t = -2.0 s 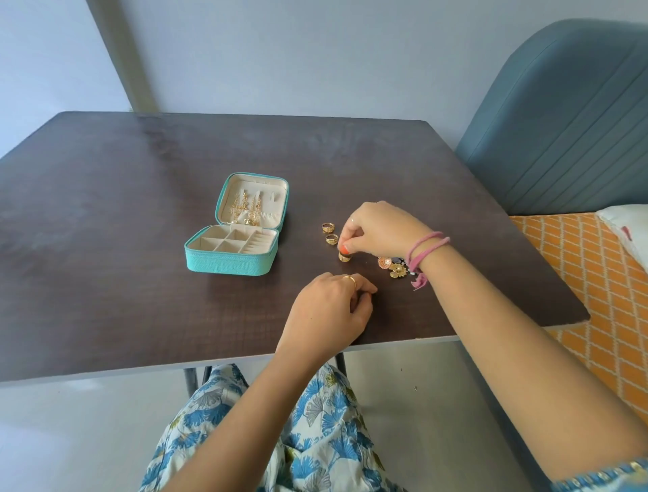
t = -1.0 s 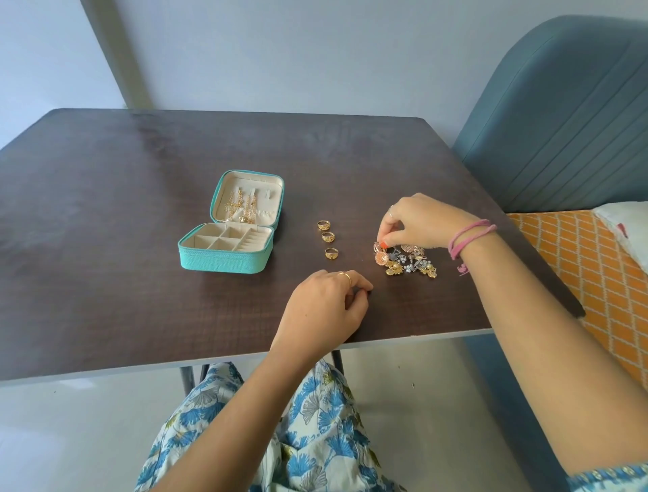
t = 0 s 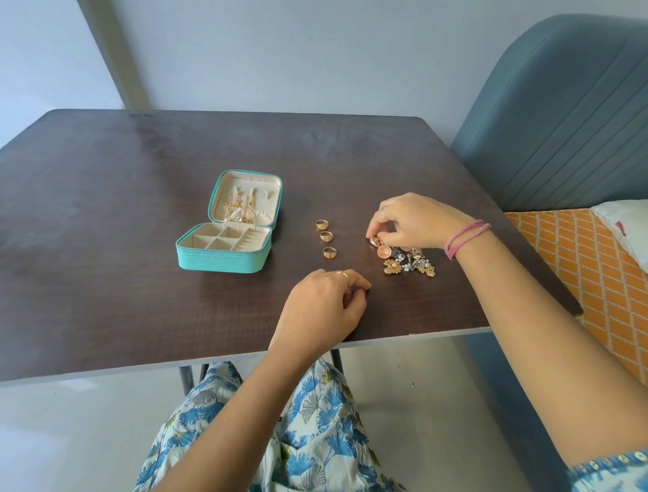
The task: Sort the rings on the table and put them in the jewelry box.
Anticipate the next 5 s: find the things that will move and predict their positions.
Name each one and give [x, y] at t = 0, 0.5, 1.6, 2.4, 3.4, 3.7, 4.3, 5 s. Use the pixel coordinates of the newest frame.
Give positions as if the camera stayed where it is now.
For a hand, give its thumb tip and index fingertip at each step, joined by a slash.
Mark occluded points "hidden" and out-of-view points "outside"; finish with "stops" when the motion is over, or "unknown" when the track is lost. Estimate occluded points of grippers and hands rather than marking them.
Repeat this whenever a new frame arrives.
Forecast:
turquoise jewelry box: [231, 225] [231, 225] [231, 225] [231, 225] [231, 225] [229, 225] [239, 229] [248, 233]
gold ring: [375, 241] [379, 237] [344, 272] [332, 272] stops
left hand: [361, 282]/[371, 280] [395, 253]/[381, 235] [321, 301]/[332, 296] [329, 300]/[338, 295] [177, 213]/[152, 186] [193, 209]/[195, 197] [242, 260]/[228, 204] [258, 294]/[229, 227]
right hand: [382, 231]/[368, 238] [387, 234]/[384, 233] [352, 270]/[341, 268] [356, 252]/[337, 252] [346, 283]/[350, 241] [343, 280]/[343, 247] [335, 280]/[337, 247] [332, 282]/[332, 256]

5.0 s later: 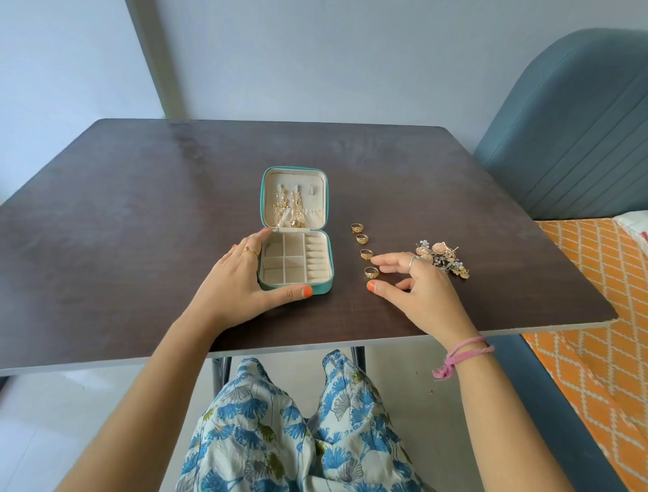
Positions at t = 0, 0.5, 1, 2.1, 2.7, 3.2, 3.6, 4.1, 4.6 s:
gold ring: [367, 255] [367, 255] [367, 255] [367, 255] [360, 245] [322, 257] stops
gold ring: [372, 272] [369, 273] [350, 250] [322, 249] stops
gold ring: [361, 238] [361, 238] [361, 238] [361, 238] hidden hidden hidden [356, 234] [349, 246]
left hand: [307, 290]/[273, 228] [315, 299]/[281, 235] stops
right hand: [371, 281]/[371, 257] [369, 278]/[367, 267] [356, 248]/[349, 246] [378, 232]/[367, 226] [365, 245]/[357, 244] [327, 256]/[320, 255] [345, 232]/[338, 224] [361, 239]/[360, 245] [361, 237]/[350, 229]

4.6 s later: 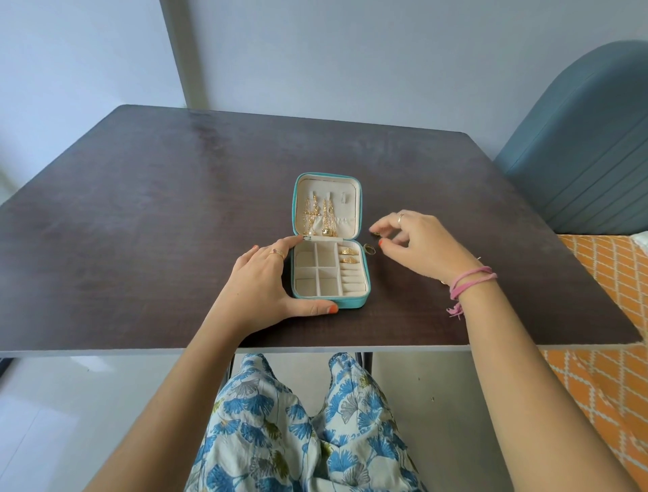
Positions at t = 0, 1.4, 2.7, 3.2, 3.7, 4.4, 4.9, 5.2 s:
gold ring: [370, 249] [347, 264] stops
gold ring: [377, 230] [377, 230] [377, 230] [377, 230] [374, 231] [347, 273] [347, 279] [347, 282]
right hand: [383, 240]/[371, 232] [351, 263]/[339, 250] [345, 263]/[353, 246] [382, 231]/[389, 226] [376, 226]/[375, 227] [344, 269]/[341, 269] [345, 273]/[340, 273] [343, 280]/[345, 278]

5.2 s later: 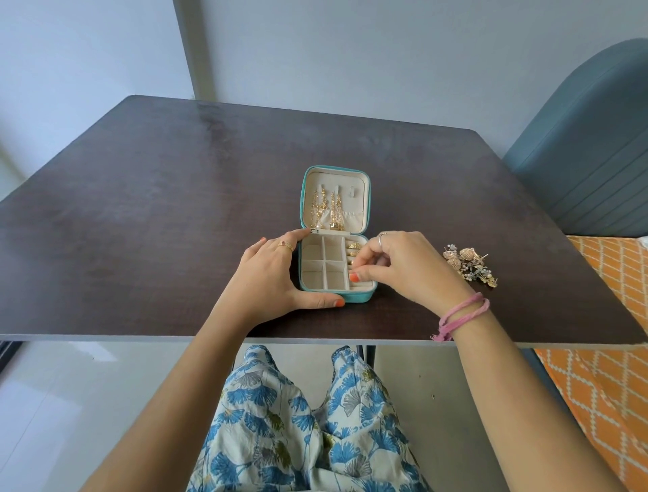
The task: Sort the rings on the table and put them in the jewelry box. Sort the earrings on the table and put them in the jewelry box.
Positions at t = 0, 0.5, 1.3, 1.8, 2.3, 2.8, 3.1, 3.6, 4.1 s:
peach rose earring: [454, 263] [454, 263] [454, 263] [454, 263] [454, 263] [454, 263] [452, 260] [454, 261] [460, 245]
peach rose earring: [468, 254] [468, 254] [468, 254] [468, 254] [468, 254] [468, 254] [468, 254] [482, 242] [484, 250]
left hand: [344, 299]/[312, 228] [345, 299]/[308, 223] [342, 278]/[314, 210] [350, 241]/[314, 185] [448, 248]/[448, 221] [453, 235]/[444, 238] [446, 242]/[445, 240] [447, 238]/[448, 241] [453, 229]/[456, 230]
right hand: [350, 274]/[352, 272] [380, 261]/[370, 245] [370, 253]/[371, 235] [435, 257]/[423, 245] [520, 247]/[510, 236] [479, 248]/[474, 245] [473, 249]/[469, 250] [494, 237]/[486, 237] [489, 242]/[493, 238]

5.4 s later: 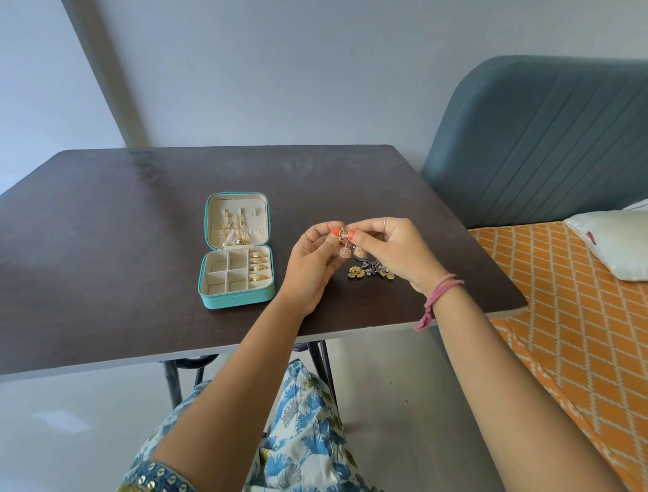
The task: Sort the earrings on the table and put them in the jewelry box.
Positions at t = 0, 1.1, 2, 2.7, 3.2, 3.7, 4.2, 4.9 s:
peach rose earring: [344, 249] [318, 211] [302, 234] stops
peach rose earring: [359, 250] [345, 218] [314, 233] [312, 232] [312, 232] [312, 232] [312, 232] hidden
silver dangling earring: [360, 256] [360, 256] [360, 256] [360, 256] [360, 256] [365, 263] [365, 263] [367, 225]
left hand: [338, 236]/[346, 227] [315, 194]/[319, 194] [304, 230]/[303, 230] [319, 200]/[320, 200] [348, 248]/[355, 242] [359, 247]/[361, 243] [361, 245]/[363, 247] [359, 207]/[365, 207]
right hand: [352, 233]/[345, 228] [348, 207]/[340, 203] [317, 226]/[312, 224] [342, 211]/[339, 212] [396, 249]/[389, 241] [394, 252]/[387, 246] [397, 250]/[389, 244] [386, 251]/[378, 253]

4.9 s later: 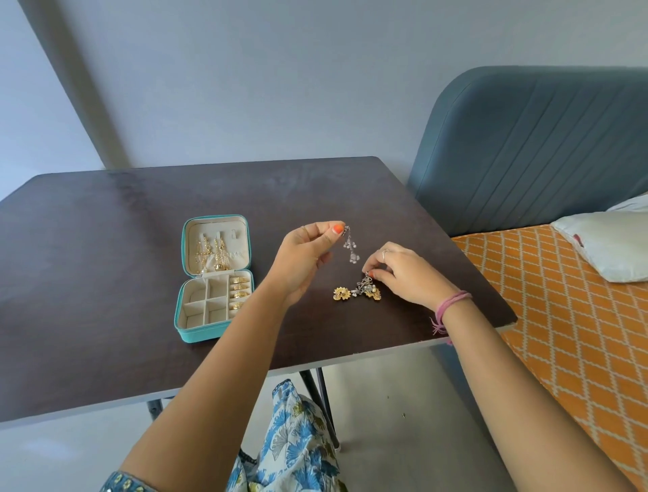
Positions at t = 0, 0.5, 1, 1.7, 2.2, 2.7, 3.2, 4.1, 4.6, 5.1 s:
silver dangling earring: [350, 246] [339, 247] [340, 257] [334, 258] [337, 257] [331, 260] [330, 267] [331, 270] [325, 264] [319, 255]
silver dangling earring: [361, 289] [361, 289] [361, 289] [360, 289] [356, 267] [358, 258] [355, 266] [357, 268] [352, 249] [346, 252]
left hand: [341, 228]/[346, 228] [335, 236]/[342, 235] [333, 237]/[336, 246] [332, 235]/[338, 244] [331, 230]/[340, 238] [332, 236]/[336, 234] [337, 241]/[346, 241] [353, 248]/[357, 242] [349, 241]/[350, 234] [345, 231]/[346, 232]
right hand: [372, 270]/[364, 272] [382, 262]/[374, 261] [376, 264]/[363, 261] [366, 277]/[358, 281] [369, 253]/[357, 254] [369, 243]/[358, 241] [362, 258]/[355, 249] [361, 249]/[366, 244] [358, 241]/[366, 232] [355, 245]/[362, 238]

